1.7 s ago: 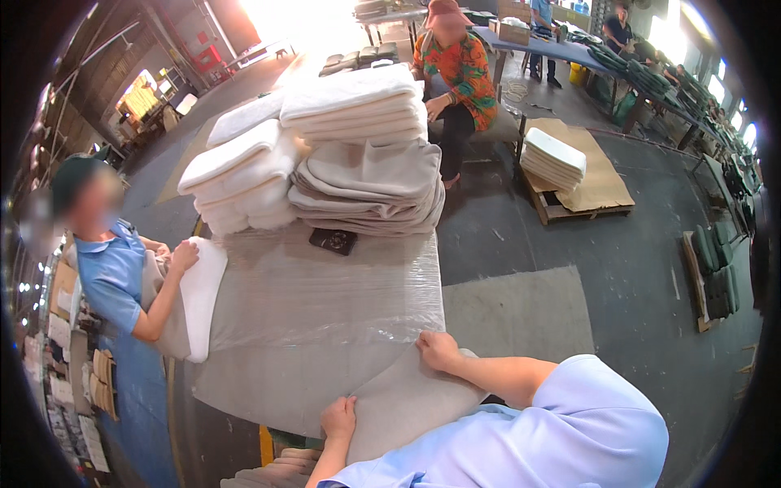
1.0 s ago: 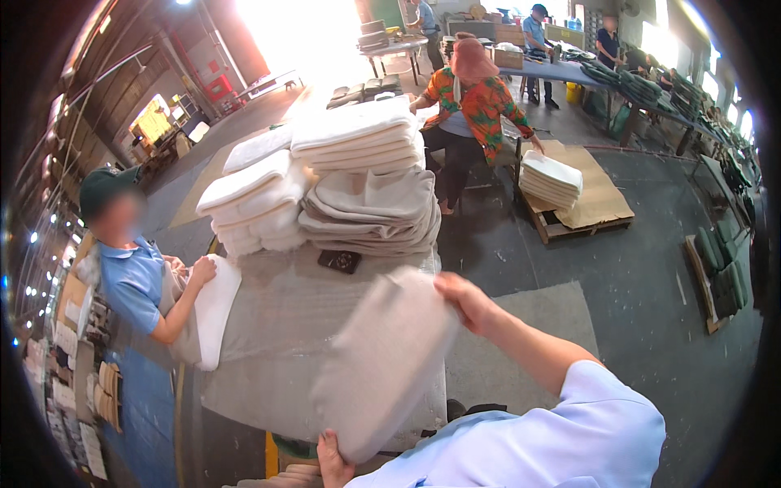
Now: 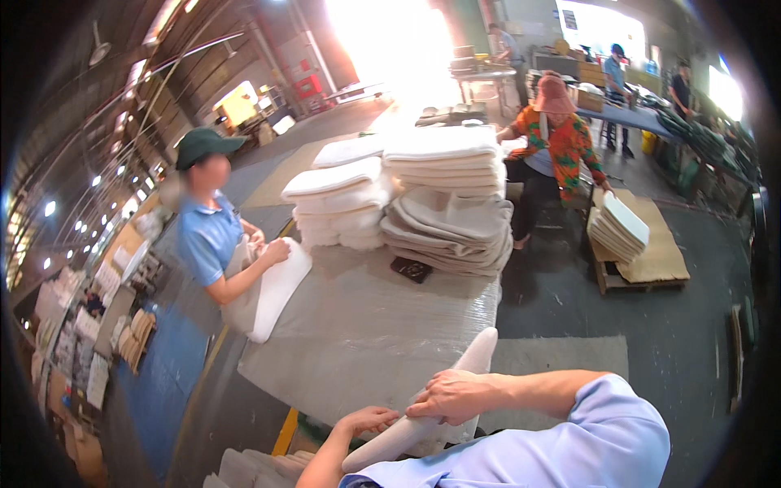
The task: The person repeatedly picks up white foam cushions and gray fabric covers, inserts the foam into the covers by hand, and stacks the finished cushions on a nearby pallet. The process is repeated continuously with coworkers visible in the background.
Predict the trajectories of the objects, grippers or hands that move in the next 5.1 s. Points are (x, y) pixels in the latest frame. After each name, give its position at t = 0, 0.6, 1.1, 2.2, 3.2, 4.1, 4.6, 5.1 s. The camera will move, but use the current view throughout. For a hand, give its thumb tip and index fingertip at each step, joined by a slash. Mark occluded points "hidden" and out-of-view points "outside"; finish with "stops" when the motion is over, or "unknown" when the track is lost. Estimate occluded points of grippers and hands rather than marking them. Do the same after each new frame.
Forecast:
gray fabric-covered cushion: (425, 409) (432, 413) (439, 424) (443, 419) (453, 428) (445, 419) (432, 420) (435, 419)
left hand: (399, 414)/(402, 418) (407, 408)/(402, 413) (400, 407)/(395, 409) (383, 436)/(367, 430) (389, 436)/(383, 449) (353, 437)/(361, 438) (352, 436)/(361, 437) (360, 429)/(370, 429)
right hand: (445, 420)/(412, 414) (449, 437)/(419, 431) (443, 395)/(444, 392) (472, 364)/(483, 346) (479, 376)/(502, 386) (502, 345)/(498, 360) (488, 350)/(478, 369) (493, 346)/(482, 365)

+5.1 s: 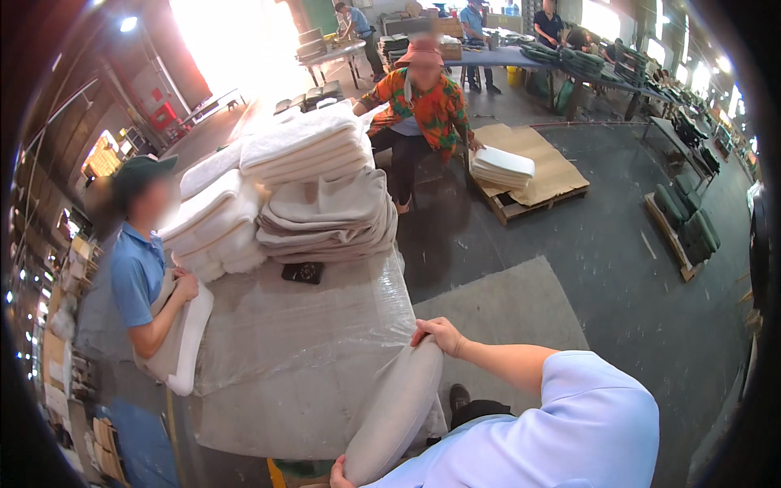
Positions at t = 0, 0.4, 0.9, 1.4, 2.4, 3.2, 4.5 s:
gray fabric-covered cushion: (394, 411) (390, 415) (392, 415) (388, 418) (387, 374) (379, 361) (378, 383)
left hand: (332, 450)/(341, 445) (325, 457)/(334, 450) (329, 467)/(340, 459) (326, 463)/(335, 451) (368, 459)/(379, 444) (400, 367)/(365, 361) (350, 467)/(330, 470)
right hand: (415, 321)/(412, 343) (410, 333)/(410, 350) (410, 350)/(409, 357) (406, 342)/(406, 356) (360, 268)/(364, 295) (356, 276)/(358, 298) (405, 309)/(403, 301)

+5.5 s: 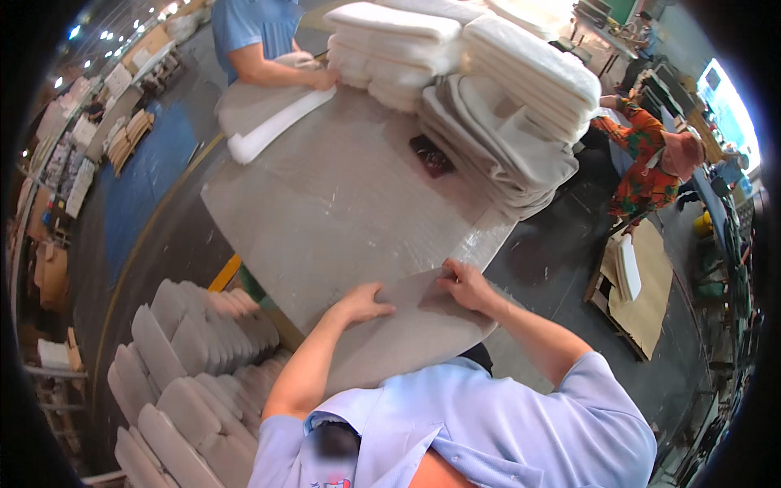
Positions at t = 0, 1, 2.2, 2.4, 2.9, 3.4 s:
left hand: (395, 309)/(384, 292) (349, 305)/(343, 317) (377, 353)/(372, 338) (383, 355)/(374, 331) (388, 341)/(377, 317) (321, 336)/(316, 332)
right hand: (439, 282)/(443, 272) (423, 274)/(428, 277) (411, 336)/(403, 319) (408, 335)/(401, 315) (408, 334)/(398, 311) (464, 275)/(468, 264)

